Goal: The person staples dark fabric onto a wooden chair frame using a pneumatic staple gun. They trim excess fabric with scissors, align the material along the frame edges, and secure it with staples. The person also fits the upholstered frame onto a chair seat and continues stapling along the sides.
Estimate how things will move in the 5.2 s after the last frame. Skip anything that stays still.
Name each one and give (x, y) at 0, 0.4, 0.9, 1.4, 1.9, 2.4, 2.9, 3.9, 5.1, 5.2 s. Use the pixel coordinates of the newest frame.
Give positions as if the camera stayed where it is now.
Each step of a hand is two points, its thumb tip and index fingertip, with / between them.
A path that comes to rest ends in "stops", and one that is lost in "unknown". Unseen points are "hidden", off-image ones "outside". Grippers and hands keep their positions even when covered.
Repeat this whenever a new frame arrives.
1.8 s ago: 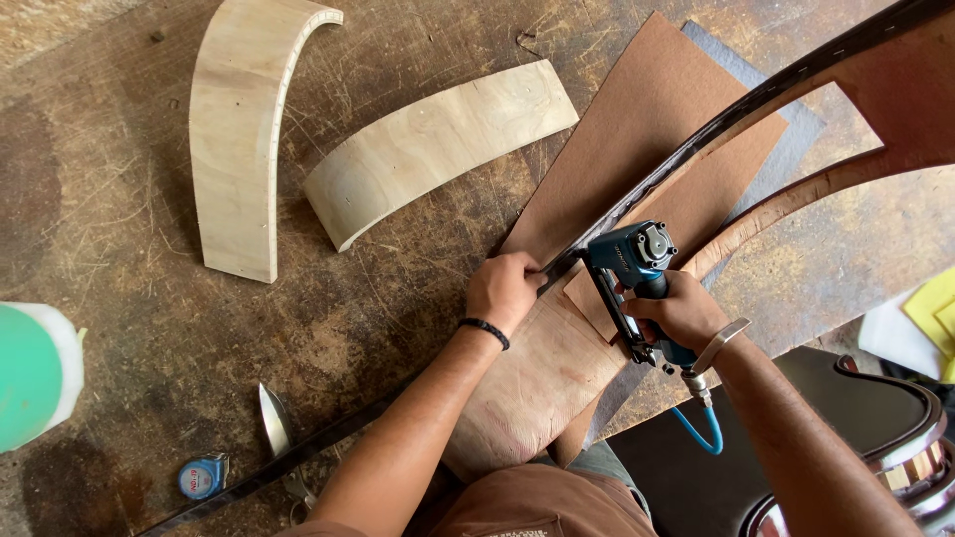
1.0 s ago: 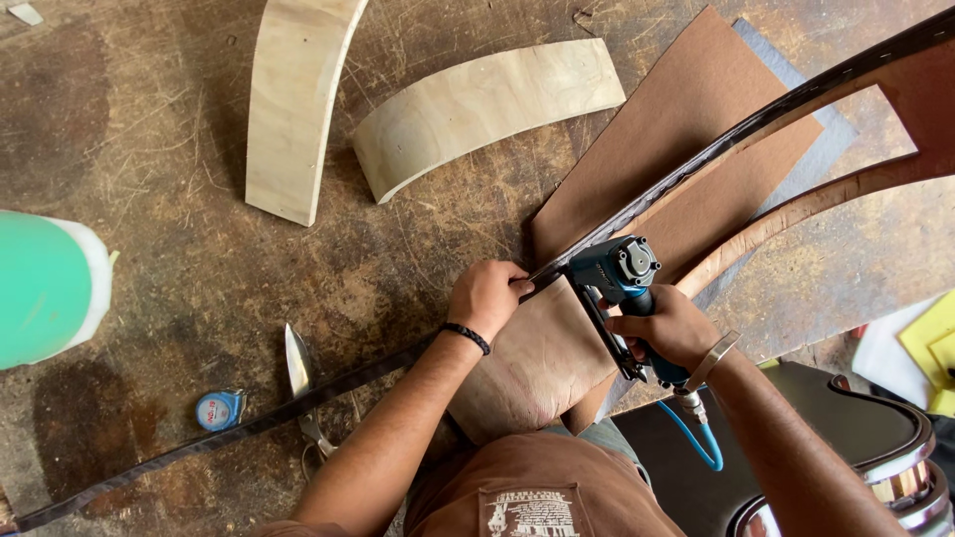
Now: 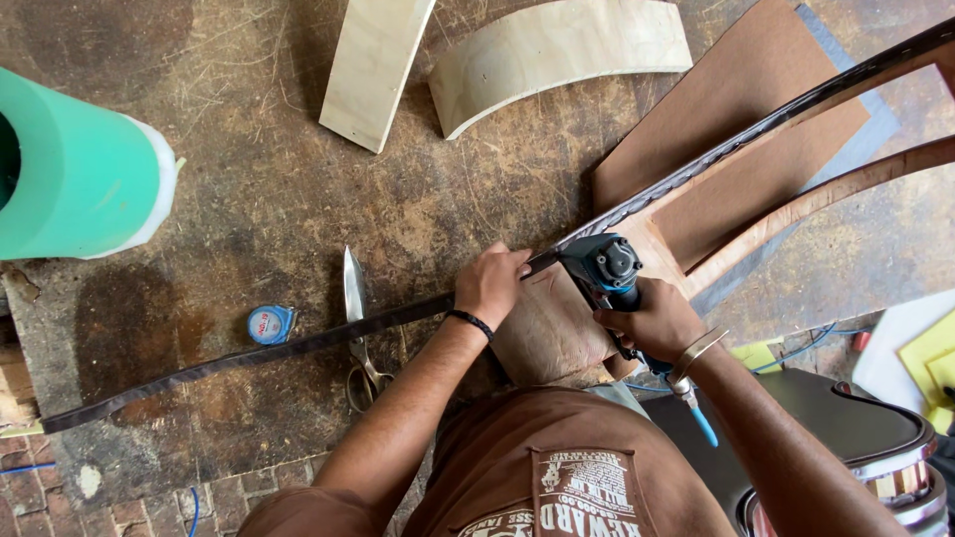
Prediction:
blue pneumatic staple gun: (609, 277) (647, 292) (849, 314) (811, 435) (800, 434) (835, 367) (792, 354) (727, 398) (768, 325) (753, 321)
curved wooden chair frame: (564, 306) (585, 281) (712, 262) (816, 306) (827, 322) (718, 328) (694, 371) (757, 311) (724, 281) (735, 289)
long dark fabric strip: (537, 263) (499, 279) (584, 265) (653, 327) (671, 348) (649, 329) (648, 328) (618, 338) (558, 275) (575, 278)
left hand: (517, 266)/(527, 255) (491, 288)/(477, 293) (583, 277)/(599, 266) (658, 364)/(680, 316) (672, 390)/(698, 340) (638, 346)/(637, 349) (653, 362)/(648, 323) (606, 362)/(620, 340) (561, 298)/(562, 269) (577, 301)/(578, 271)
right hand: (602, 317)/(614, 315) (629, 331)/(648, 348) (789, 368)/(819, 386) (772, 503)/(788, 485) (776, 515)/(807, 511) (803, 441)/(841, 460) (755, 417)/(782, 433) (705, 458)/(751, 464) (705, 323)/(711, 295) (675, 315)/(681, 293)

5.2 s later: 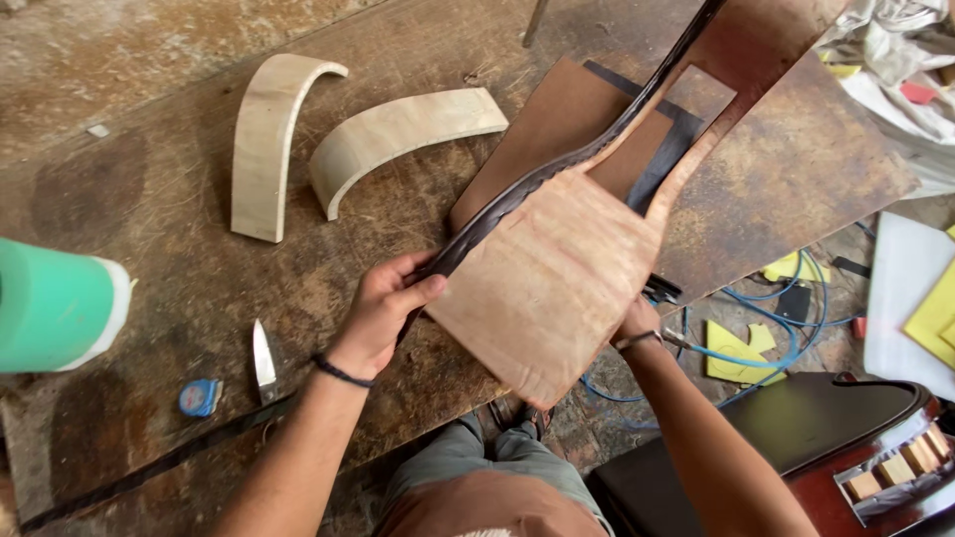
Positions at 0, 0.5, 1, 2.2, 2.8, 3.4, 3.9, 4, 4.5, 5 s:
blue pneumatic staple gun: (662, 291) hidden hidden hidden hidden hidden hidden hidden (652, 312) (711, 351)
curved wooden chair frame: (567, 246) (600, 224) (578, 217) (602, 220) (607, 214) (597, 215) (581, 202) (573, 204) (594, 243) (569, 228)
long dark fabric strip: (440, 264) (481, 283) (507, 308) (494, 289) (500, 275) (494, 275) (493, 284) (480, 289) (472, 316) (481, 290)
left hand: (441, 280)/(446, 260) (499, 266)/(506, 221) (490, 240)/(499, 205) (490, 283)/(492, 268) (495, 273)/(497, 263) (482, 258)/(474, 223) (461, 259)/(447, 240) (452, 266)/(438, 250) (451, 286)/(433, 272) (462, 266)/(436, 249)
right hand: (596, 301)/(598, 282) (420, 383)/(417, 356) (682, 456)/(719, 444) (497, 313)/(511, 304) (508, 294)/(520, 286) (499, 303)/(541, 293) (601, 359)/(619, 332) (630, 341)/(643, 321) (578, 320)/(575, 284) (711, 391)/(724, 372)

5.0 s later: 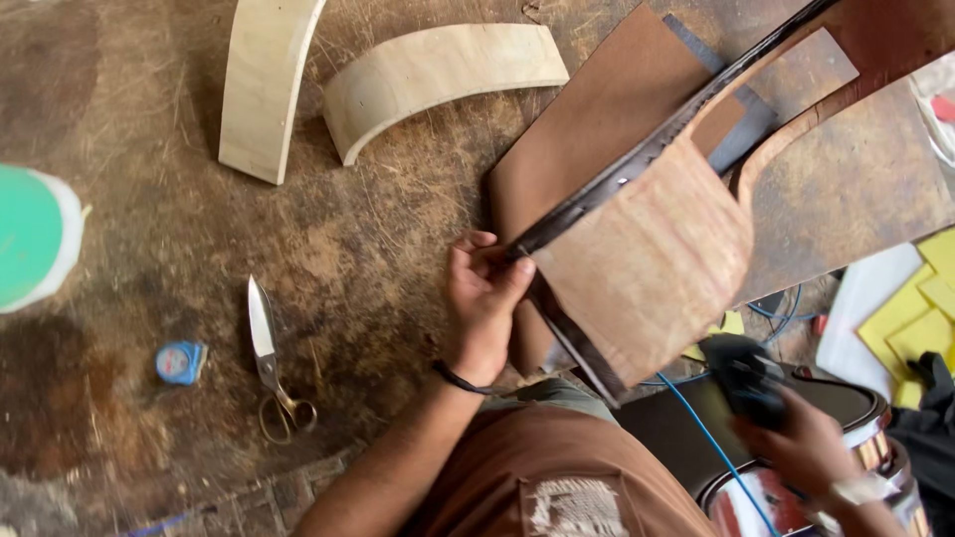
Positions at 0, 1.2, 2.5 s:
blue pneumatic staple gun: (745, 380) (672, 318) (657, 275)
curved wooden chair frame: (657, 239) (610, 203) (594, 183)
long dark fabric strip: (540, 291) (543, 237) (508, 216)
left hand: (524, 261)/(494, 235) (542, 248)/(515, 227) (505, 230)/(511, 224)
right hand: (740, 422)/(754, 404) (660, 357)/(654, 301) (671, 318)/(669, 260)

